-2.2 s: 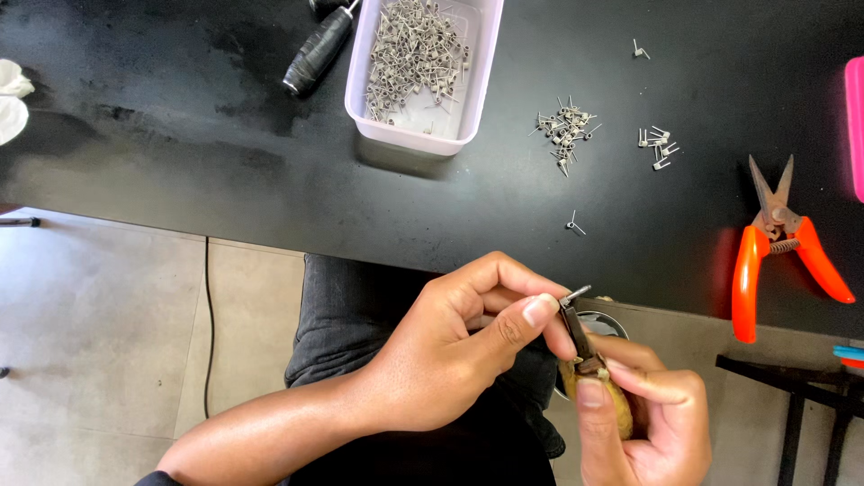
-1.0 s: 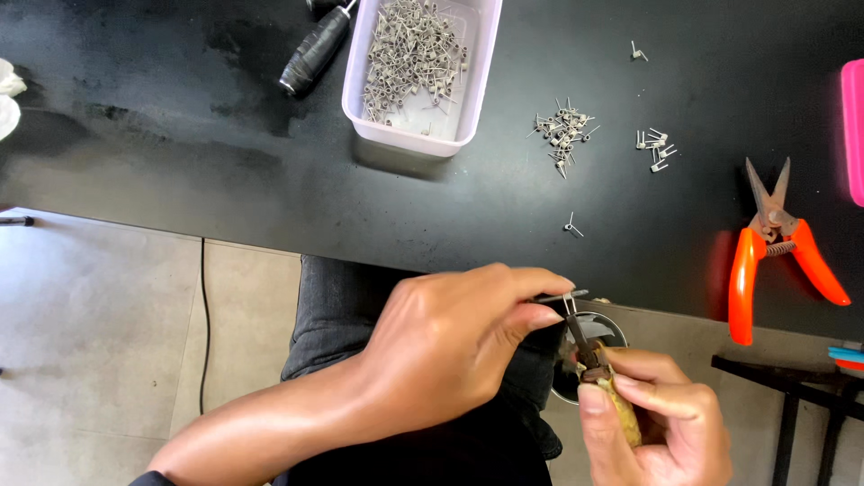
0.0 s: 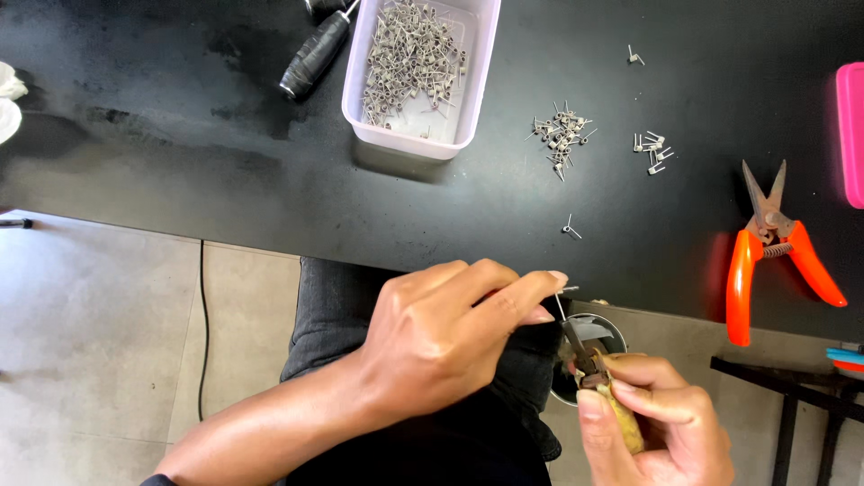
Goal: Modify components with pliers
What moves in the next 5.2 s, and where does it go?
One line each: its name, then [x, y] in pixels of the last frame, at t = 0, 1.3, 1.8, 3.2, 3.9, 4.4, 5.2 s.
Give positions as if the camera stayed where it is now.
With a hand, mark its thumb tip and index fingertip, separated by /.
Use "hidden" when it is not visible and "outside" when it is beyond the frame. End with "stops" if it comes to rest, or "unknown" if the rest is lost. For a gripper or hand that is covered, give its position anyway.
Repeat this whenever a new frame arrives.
yellow-handled pliers: [594, 377] [596, 371] [591, 371] [592, 369] [600, 387] [599, 389] [622, 417]
red and black handled metal rod: [564, 289] [561, 309] [565, 302] [524, 307] [505, 314] [508, 318] [603, 426]
small wire coil: [558, 294] [560, 312] [558, 308] [564, 307] [574, 316] [570, 317] [586, 425]
left hand: [548, 292]/[555, 282] [543, 309]/[559, 292] [534, 321]/[555, 298] [562, 323]/[560, 289] [563, 313]/[562, 312] [552, 315]/[555, 313] [581, 406]/[574, 395]
right hand: [587, 393]/[618, 402] [595, 384]/[622, 386] [585, 388]/[609, 387] [589, 383]/[614, 386] [602, 401]/[629, 405] [602, 404]/[629, 407] [636, 442]/[651, 418]

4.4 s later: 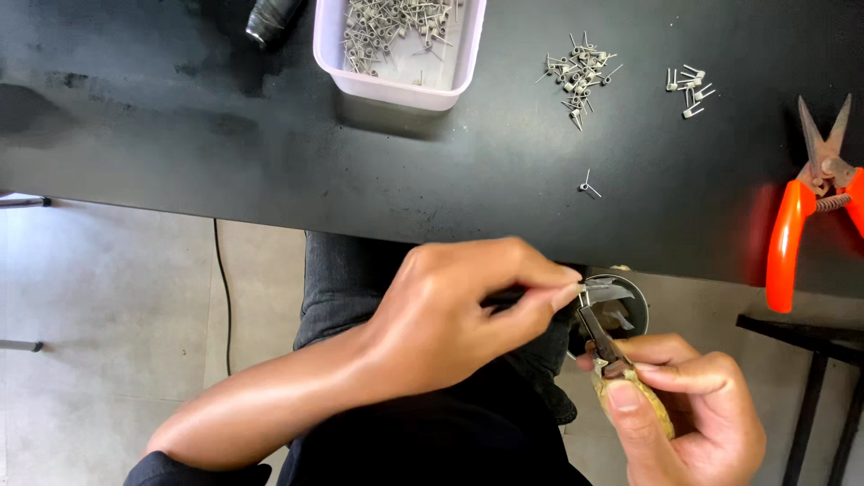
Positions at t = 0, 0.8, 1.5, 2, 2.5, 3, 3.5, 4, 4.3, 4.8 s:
yellow-handled pliers: [614, 369] [640, 401] [569, 385] [606, 385] [583, 397] [587, 396] [637, 376] [616, 402] [618, 401] [616, 389]
red and black handled metal rod: [510, 296] [617, 434] [577, 408] [558, 422] [563, 406] [549, 398] [487, 358] [472, 345] [495, 328] [518, 310]
small wire coil: [583, 292] [595, 432] [531, 366] [552, 421] [534, 383] [528, 379] [536, 387] [549, 400] [598, 344] [595, 320]
left hand: [561, 292]/[565, 289] [590, 411]/[582, 395] [554, 373]/[546, 374] [546, 392]/[556, 398] [549, 374]/[540, 377] [531, 372]/[538, 375] [545, 378]/[569, 302] [557, 380]/[547, 391] [582, 340]/[578, 348] [577, 312]/[561, 326]
right hand: [618, 385]/[648, 389] [655, 430]/[673, 402] [578, 382]/[554, 349] [631, 391]/[596, 351] [593, 400]/[578, 348] [591, 397]/[568, 365] [638, 404]/[639, 379] [636, 424]/[641, 404] [634, 431]/[649, 412] [623, 407]/[651, 394]

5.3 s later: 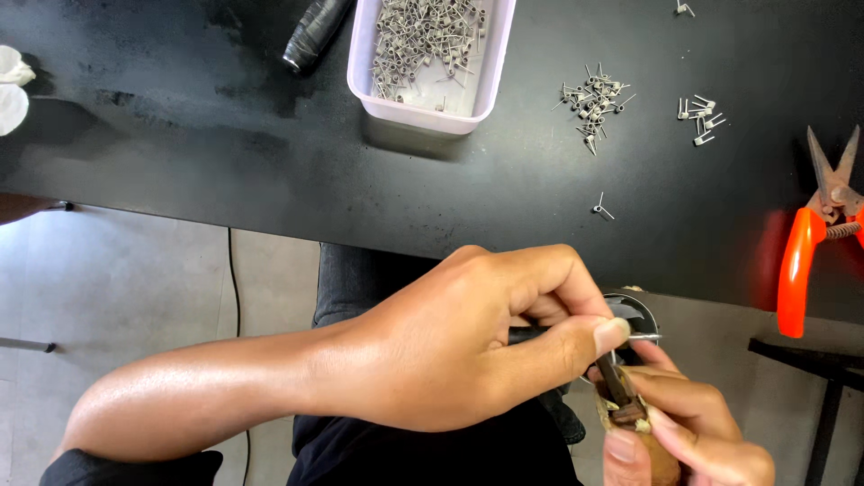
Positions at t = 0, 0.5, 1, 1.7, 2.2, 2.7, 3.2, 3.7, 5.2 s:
yellow-handled pliers: [626, 412] [643, 409] [651, 436] hidden hidden outside outside outside [568, 372]
red and black handled metal rod: [537, 333] [547, 344] [526, 365] [540, 428] [544, 416] [554, 401] [553, 383] [555, 392] [629, 258]
orange-handled snips: [834, 213] [834, 213] [834, 213] [834, 213] [834, 213] [834, 213] [834, 213] [834, 213] outside
small wire coil: [618, 343] [633, 344] hidden hidden hidden outside [599, 461] hidden [742, 285]
left hand: [610, 330]/[594, 346] [622, 344]/[608, 352] [610, 390]/[598, 387] outside/[554, 463] outside/[618, 459] [594, 472]/[609, 475] [592, 450]/[617, 448] [586, 455]/[623, 431] [719, 277]/[720, 272]
right hand: [635, 435]/[663, 413] [647, 428]/[672, 416] [665, 460]/[678, 437] outside [579, 459]/[599, 455] outside [607, 462]/[661, 466] [607, 458]/[650, 438] outside

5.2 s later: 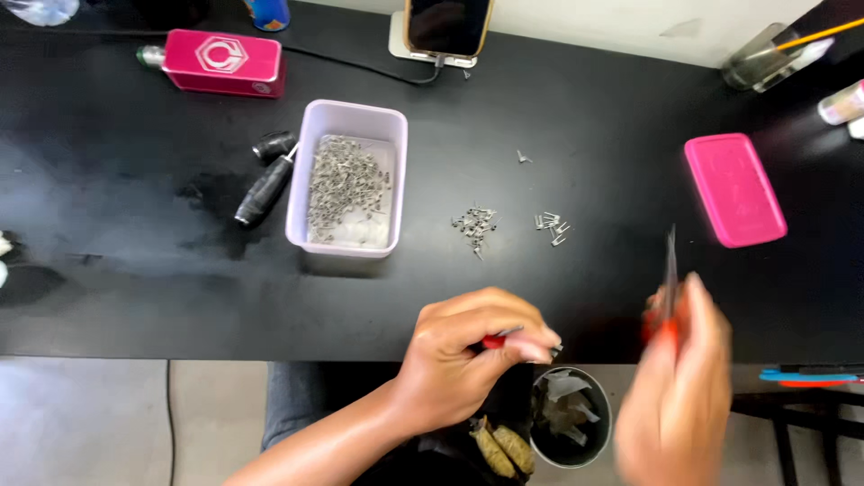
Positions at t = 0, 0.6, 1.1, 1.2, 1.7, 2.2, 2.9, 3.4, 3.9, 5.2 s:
red and black handled metal rod: [494, 340] [514, 322] [515, 322] [517, 322] [541, 284] [486, 306] [447, 362] [447, 406] [472, 428] [500, 385]
orange-handled snips: [667, 313] [571, 373] [572, 376] [573, 376] [685, 295] [683, 278] stops
small wire coil: [555, 350] [576, 321] [576, 321] [577, 322] [557, 285] [543, 259] stops
small wire coil: hidden hidden hidden hidden hidden hidden [491, 302] [504, 413] [535, 426] [475, 398]
left hand: [548, 345]/[551, 342] [552, 304]/[568, 317] [553, 305]/[567, 319] [554, 303]/[568, 323] [528, 282]/[542, 290] [521, 296]/[526, 260] [476, 374]/[479, 340] [497, 401]/[503, 391] [492, 438]/[495, 423] [490, 379]/[486, 399]
right hand: [671, 339]/[693, 282] [578, 414]/[598, 343] [579, 417]/[595, 344] [581, 416]/[596, 342] [663, 299]/[712, 246] [615, 301]/[604, 281] [496, 305]/[502, 303] [531, 401]/[504, 407] [561, 410]/[532, 419] [475, 453]/[480, 421]

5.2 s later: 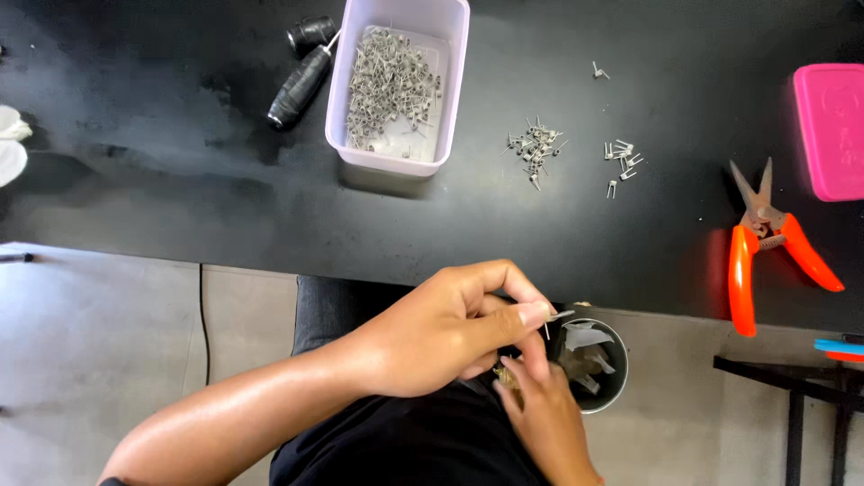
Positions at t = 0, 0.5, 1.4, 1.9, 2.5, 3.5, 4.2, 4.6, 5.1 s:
yellow-handled pliers: [508, 378] [599, 382] [581, 366] [578, 368] [577, 368] [579, 377] [583, 376] [586, 378] [591, 385]
red and black handled metal rod: [555, 316] [562, 310] [503, 297] [540, 303] [536, 296] [546, 299] [532, 292] [492, 296] [542, 329]
small wire coil: [549, 320] [558, 314] [544, 293] [538, 310] [540, 299] [548, 305] [547, 291] [545, 298] [551, 330]
left hand: [545, 308]/[535, 329] [549, 305]/[550, 325] [534, 305]/[538, 247] [524, 305]/[522, 320] [519, 302]/[534, 303] [526, 305]/[537, 311] [536, 301]/[536, 277] [513, 287]/[539, 286] [522, 318]/[557, 333]
right hand: [497, 385]/[505, 356] [625, 401]/[630, 367] [575, 377]/[595, 375] [588, 381]/[598, 368] [572, 384]/[588, 374] [577, 388]/[595, 385] [571, 386]/[603, 392] [579, 391]/[605, 395] [584, 403]/[611, 390]

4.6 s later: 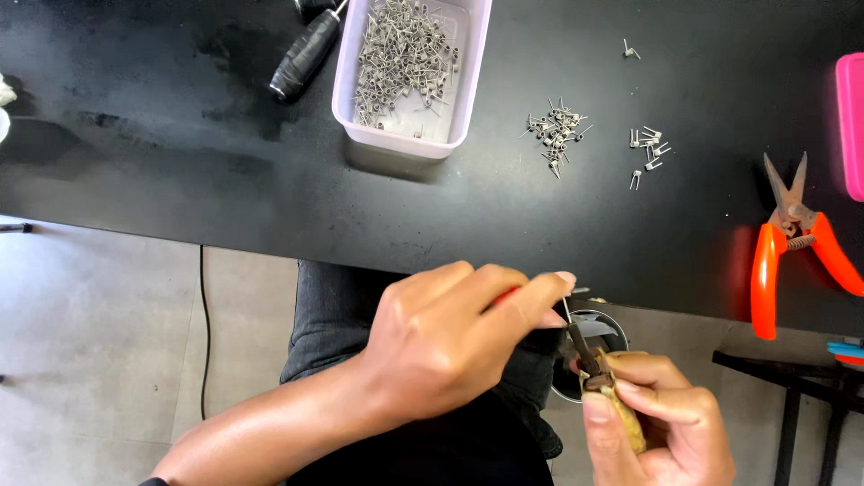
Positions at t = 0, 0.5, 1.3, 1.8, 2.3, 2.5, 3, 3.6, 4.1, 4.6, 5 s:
yellow-handled pliers: [598, 379] [602, 386] [595, 371] [595, 372] [598, 371] [595, 371] [595, 370] [599, 381] [600, 390] [602, 407] [620, 417]
red and black handled metal rod: [510, 294] [559, 330] [556, 313] [512, 318] [573, 312] [516, 315] [574, 306] [502, 315] [502, 314] [498, 328] [602, 432]
small wire coil: [564, 297] [568, 330] [557, 314] [564, 313] [569, 312] [565, 313] [568, 310] [566, 311] [568, 317] [559, 337] [588, 432]
left hand: [534, 285]/[562, 286] [539, 318]/[574, 334] [537, 309]/[570, 329] [552, 348]/[559, 296] [548, 331]/[554, 323] [559, 330]/[559, 295] [558, 331]/[555, 310] [554, 315]/[551, 301] [555, 312]/[556, 314] [542, 335]/[538, 327] [583, 428]/[577, 403]
right hand: [595, 395]/[622, 400] [598, 406]/[627, 395] [595, 386]/[620, 384] [590, 391]/[621, 389] [598, 389]/[625, 386] [590, 388]/[619, 389] [595, 384]/[622, 386] [596, 395]/[626, 400] [605, 406]/[629, 407] [617, 420]/[631, 419] [633, 434]/[646, 416]

